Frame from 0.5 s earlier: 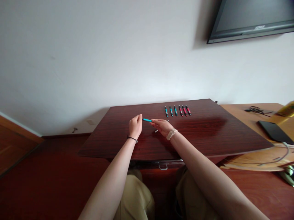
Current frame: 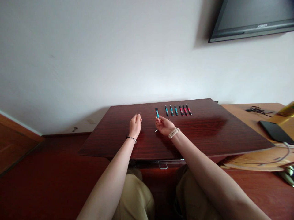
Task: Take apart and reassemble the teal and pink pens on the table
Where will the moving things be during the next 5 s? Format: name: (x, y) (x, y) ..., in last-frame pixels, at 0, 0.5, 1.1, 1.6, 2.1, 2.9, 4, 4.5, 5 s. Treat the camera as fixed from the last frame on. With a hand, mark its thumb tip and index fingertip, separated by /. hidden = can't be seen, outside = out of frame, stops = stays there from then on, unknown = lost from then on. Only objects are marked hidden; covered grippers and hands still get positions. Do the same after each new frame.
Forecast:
teal pen barrel: (158, 114) (153, 117) (152, 116) (150, 118) (152, 116) (153, 114) (154, 120) (152, 120) (142, 119)

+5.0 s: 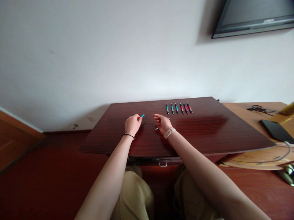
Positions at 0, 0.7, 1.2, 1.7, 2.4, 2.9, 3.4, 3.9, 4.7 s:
left hand: (142, 117)/(140, 120) (143, 119)/(139, 121) (132, 119)/(131, 120) (134, 120)/(134, 121) (152, 117)/(153, 117) (150, 115)/(151, 116) (145, 118)/(148, 116) (145, 116)/(148, 112) (161, 122)/(161, 121)
right hand: (156, 116)/(156, 115) (156, 115)/(158, 116) (157, 115)/(159, 114) (154, 114)/(158, 115) (152, 114)/(155, 118) (157, 116)/(158, 115) (162, 115)/(163, 113) (164, 113)/(163, 112) (164, 110)/(160, 111)

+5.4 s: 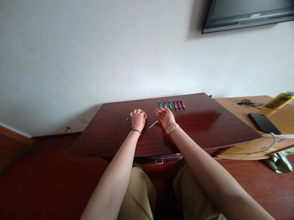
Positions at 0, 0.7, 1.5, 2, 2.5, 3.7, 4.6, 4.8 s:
thin white ink refill: (153, 124) (153, 124) (154, 123) (152, 124) (147, 118) (150, 118) stops
left hand: (146, 115)/(147, 117) (141, 115)/(143, 114) (150, 126)/(149, 127) (145, 127)/(144, 128) (142, 123)/(142, 124) (148, 122)/(146, 122) stops
right hand: (165, 108)/(161, 108) (164, 108)/(161, 109) (166, 109)/(167, 108) (167, 108)/(168, 109) (153, 114)/(153, 113) (155, 116)/(154, 115) (156, 115)/(157, 116) (157, 115)/(157, 117)

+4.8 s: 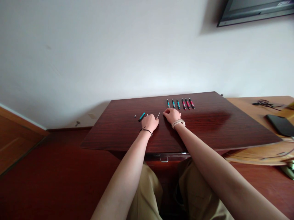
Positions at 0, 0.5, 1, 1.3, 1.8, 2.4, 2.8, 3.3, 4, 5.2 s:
black pen grip section: (167, 118) (167, 118) (167, 118) (167, 118) (167, 118) (167, 118) (167, 118) (167, 116) (160, 111) (156, 113)
left hand: (157, 118)/(154, 119) (157, 118)/(154, 120) (157, 118)/(154, 121) (156, 118)/(154, 120) (156, 118)/(154, 121) (156, 118)/(154, 121) (157, 118)/(154, 121) (152, 114)/(151, 117) (160, 113)/(159, 115) (154, 107)/(152, 118)
right hand: (164, 113)/(165, 114) (169, 115)/(164, 113) (166, 115)/(165, 114) (166, 115)/(163, 115) (167, 115)/(163, 115) (167, 115)/(163, 115) (169, 113)/(164, 112) (169, 117)/(165, 114) (161, 108)/(162, 109) (157, 111)/(158, 114)

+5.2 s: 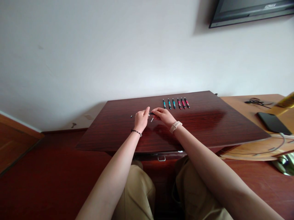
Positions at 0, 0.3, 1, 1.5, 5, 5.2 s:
black pen grip section: (151, 113) (151, 112) (163, 108) (167, 113) (163, 114) (163, 114)
small metal pen tip cone: hidden (147, 112) (127, 115) (126, 116) stops
left hand: (149, 107)/(147, 119) (145, 105)/(143, 116) (126, 113)/(125, 112) (124, 119)/(126, 117) (162, 124)/(167, 123) (159, 122)/(166, 118)
right hand: (152, 111)/(153, 114) (152, 113)/(153, 111) (163, 108)/(162, 108) (167, 113)/(167, 112) (150, 122)/(147, 120) (154, 122)/(150, 122)

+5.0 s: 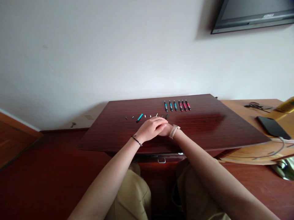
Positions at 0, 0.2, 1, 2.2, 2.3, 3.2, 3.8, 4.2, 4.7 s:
black pen grip section: (166, 117) (166, 117) (166, 117) (166, 117) (166, 113) (166, 111) (166, 108) (157, 112) (156, 112)
small metal pen tip cone: (126, 119) (126, 119) hidden hidden hidden (153, 113) (155, 114) (155, 113) (153, 112)
left hand: (165, 125)/(169, 124) (162, 123)/(168, 119) (127, 116)/(128, 113) (125, 117)/(128, 116) (126, 116)/(128, 115) (153, 113)/(151, 116) (155, 114)/(154, 114) stops
right hand: (152, 123)/(149, 121) (156, 123)/(152, 123) (155, 123)/(160, 109) (164, 117)/(163, 106) (163, 115)/(163, 105) (166, 106)/(170, 112) (165, 103)/(165, 109) (158, 110)/(160, 109) (156, 113)/(159, 109)

